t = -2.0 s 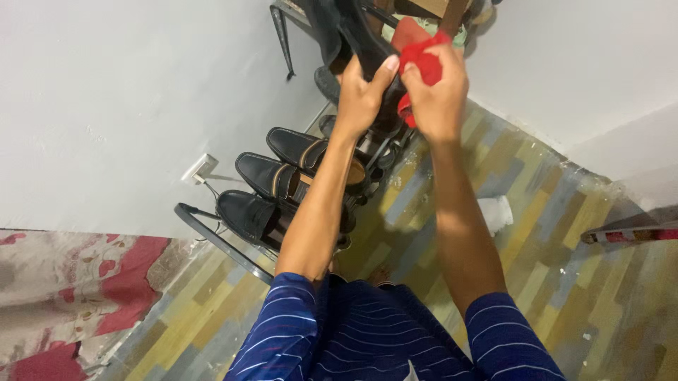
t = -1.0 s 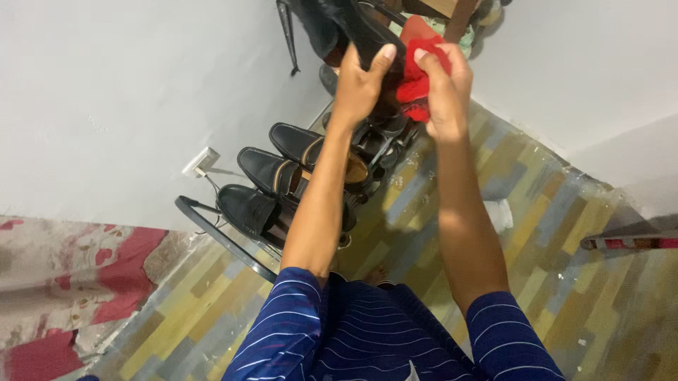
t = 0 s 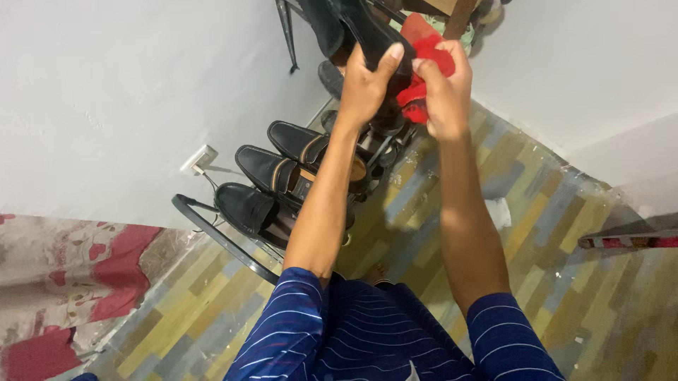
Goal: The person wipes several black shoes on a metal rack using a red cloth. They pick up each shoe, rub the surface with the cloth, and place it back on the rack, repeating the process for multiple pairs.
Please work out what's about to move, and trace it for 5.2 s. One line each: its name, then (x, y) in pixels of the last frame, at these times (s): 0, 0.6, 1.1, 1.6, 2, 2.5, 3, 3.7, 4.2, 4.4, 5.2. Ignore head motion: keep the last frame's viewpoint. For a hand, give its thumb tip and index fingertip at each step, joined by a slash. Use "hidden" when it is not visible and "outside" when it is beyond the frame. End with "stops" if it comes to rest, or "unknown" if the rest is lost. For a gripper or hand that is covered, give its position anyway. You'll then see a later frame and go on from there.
red cloth: (426, 76) (422, 83) (428, 68) (403, 120) (440, 127) (416, 119) (414, 124) (451, 168) (433, 211) (434, 212) (421, 211)
black loafer with pale insole: (360, 34) (373, 29) (390, 21) (344, 72) (334, 83) (337, 110) (405, 250) stops
left hand: (397, 46)/(395, 36) (354, 1)/outside outside unknown
right hand: (419, 61)/(431, 55) (395, 86)/(413, 71) (408, 77)/(423, 45) (396, 132)/(396, 117) (452, 112)/(444, 118) (427, 107)/(417, 93) (447, 100)/(424, 82) (466, 158)/(439, 147) (444, 198)/(429, 190) (446, 200)/(436, 191) (431, 199)/(420, 191)

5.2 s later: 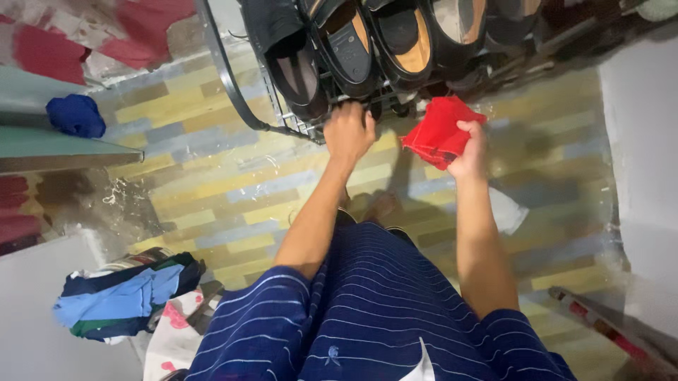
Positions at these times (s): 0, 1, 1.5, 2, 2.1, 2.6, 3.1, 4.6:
red cloth: (443, 131) (401, 107) (496, 117) (538, 134) (538, 131) (517, 144) (499, 138) (504, 114)
dusty gray-black slip-on shoe: (513, 15) (513, 15) (513, 15) (532, 13) (539, 25) (467, 108) (416, 77) hidden
left hand: (370, 113)/(360, 108) (363, 94)/(351, 87) (490, 29)/(493, 4) (510, 38)/(523, 20) (506, 73)/(522, 51) (419, 185)/(436, 174) (407, 108)/(416, 96) (458, 87)/(471, 70)
right hand: (462, 123)/(456, 111) (390, 88)/(397, 58) (519, 93)/(519, 87) (580, 110)/(563, 106) (578, 109)/(560, 104) (547, 120)/(530, 116) (526, 113)/(511, 111) (535, 98)/(524, 90)

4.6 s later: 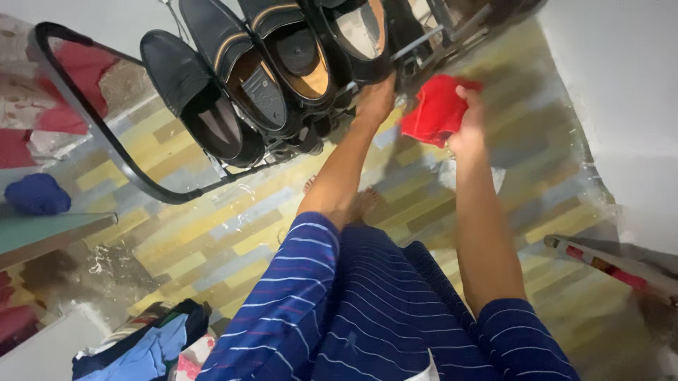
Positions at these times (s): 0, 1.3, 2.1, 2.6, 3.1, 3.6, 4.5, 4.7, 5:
red cloth: (438, 109) (463, 145) outside outside outside outside outside outside outside
black leather slip-on shoe: hidden (465, 69) outside outside outside outside outside outside outside
left hand: (387, 90)/(395, 70) (438, 78)/(421, 104) outside outside outside outside outside outside outside
right hand: (461, 88)/(450, 81) (468, 118)/(464, 64) outside outside outside outside outside outside outside

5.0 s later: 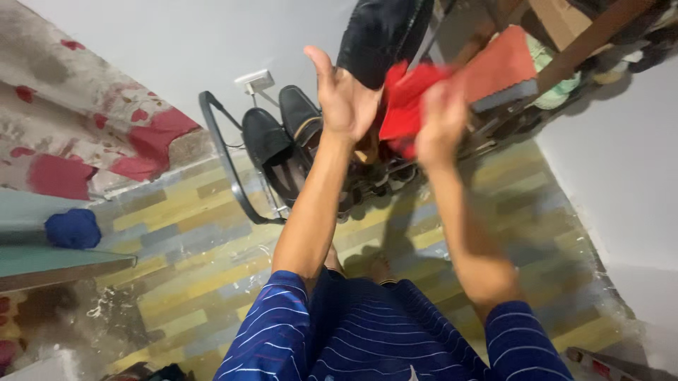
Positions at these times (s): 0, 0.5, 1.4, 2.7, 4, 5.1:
red cloth: (413, 104) (405, 31) (392, 17) (427, 82) (456, 73) (457, 57)
black leather slip-on shoe: (379, 53) (380, 60) (376, 88) (379, 49) (422, 59) (426, 47)
left hand: (308, 52)/(379, 32) (335, 71)/(385, 44) (356, 93)/(388, 75) (330, 43)/(355, 22) (356, 49)/(417, 41) (387, 66)/(429, 56)
right hand: (443, 81)/(445, 71) (381, 66)/(378, 36) (387, 30)/outside (397, 122)/(401, 99) (419, 102)/(440, 71) (430, 86)/(437, 51)

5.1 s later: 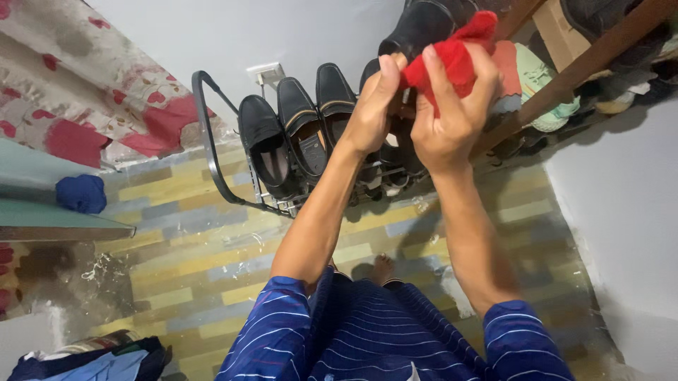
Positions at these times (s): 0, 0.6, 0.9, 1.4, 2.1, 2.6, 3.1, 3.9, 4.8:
red cloth: (450, 61) (439, 104) (435, 40) (447, 100) (468, 104) (430, 78) (406, 80) (485, 75) (394, 77)
black leather slip-on shoe: (422, 48) (404, 56) (420, 66) (383, 42) (376, 63) (372, 51) (340, 53) (362, 62) (356, 100)
left hand: (381, 61)/(426, 59) (359, 50)/(394, 79) (384, 73)/(427, 82) (336, 41)/(369, 27) (371, 63)/(365, 68) (402, 101)/(390, 60) (367, 78)/(349, 54) (367, 77)/(370, 82) (346, 81)/(364, 80)
right hand: (422, 88)/(430, 52) (423, 110)/(429, 87) (419, 79)/(426, 39) (442, 111)/(448, 84) (489, 99)/(486, 76) (410, 81)/(417, 51) (397, 95)/(397, 64) (467, 81)/(477, 52) (386, 102)/(383, 89)

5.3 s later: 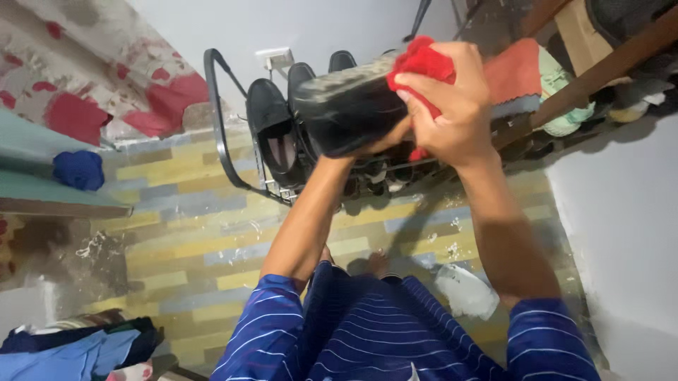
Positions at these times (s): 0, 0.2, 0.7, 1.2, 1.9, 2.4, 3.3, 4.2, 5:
red cloth: (422, 72) (496, 34) (457, 95) (457, 30) (507, 36) (501, 51) (416, 150) (455, 175) (476, 173)
black leather slip-on shoe: (366, 101) (370, 91) (424, 51) (399, 91) (434, 90) (431, 73) (389, 68) (447, 79) (438, 91)
left hand: (396, 89)/(402, 93) (409, 96)/(412, 100) (331, 61)/(402, 37) (367, 86)/(427, 63) (363, 106)/(417, 83) (394, 126)/(417, 82) (305, 43)/(350, 10) (468, 110)/(466, 74) (463, 113)/(461, 106)
right hand: (412, 88)/(412, 74) (467, 50)/(472, 33) (451, 108)/(471, 85) (430, 79)/(427, 43) (508, 12)/outside (476, 58)/(497, 20) (432, 141)/(441, 120) (476, 163)/(481, 149) (503, 161)/(506, 149)

